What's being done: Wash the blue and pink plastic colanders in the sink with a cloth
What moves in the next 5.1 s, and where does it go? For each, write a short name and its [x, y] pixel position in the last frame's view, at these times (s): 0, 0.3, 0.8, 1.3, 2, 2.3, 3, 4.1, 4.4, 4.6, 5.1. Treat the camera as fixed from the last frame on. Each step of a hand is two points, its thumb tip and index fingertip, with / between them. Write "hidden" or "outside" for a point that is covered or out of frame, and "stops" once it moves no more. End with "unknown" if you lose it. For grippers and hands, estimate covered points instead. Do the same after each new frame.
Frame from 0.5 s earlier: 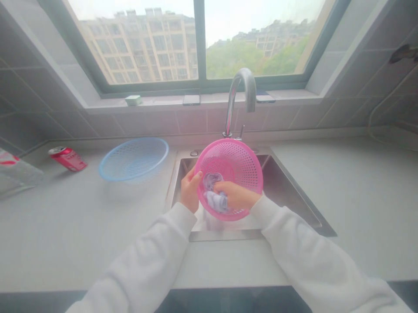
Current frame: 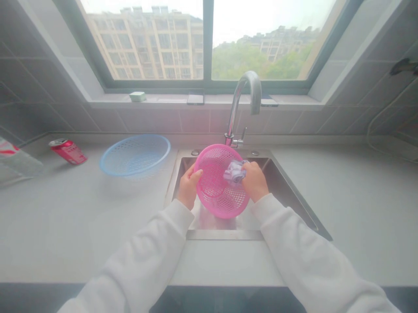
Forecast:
pink plastic colander: [221, 181] [218, 187] [211, 181] [229, 176] [216, 162] [209, 160] [220, 184] [235, 185] [228, 193] [220, 188] [223, 185]
lavender cloth: [235, 172] [234, 173] [227, 181] [260, 170] [229, 187] [231, 185] [233, 180] [233, 193] [233, 186] [247, 175] [226, 188]
left hand: [205, 170]/[205, 162] [214, 178]/[208, 165] [218, 190]/[214, 168] [217, 198]/[230, 178] [201, 181]/[191, 156] [197, 169]/[186, 152] [224, 184]/[222, 169] [234, 204]/[233, 174] [226, 188]/[227, 172] [227, 193]/[226, 176] [222, 183]/[220, 168]
right hand: [244, 175]/[239, 173] [237, 170]/[242, 172] [228, 182]/[233, 183] [252, 165]/[258, 164] [230, 183]/[229, 175] unknown

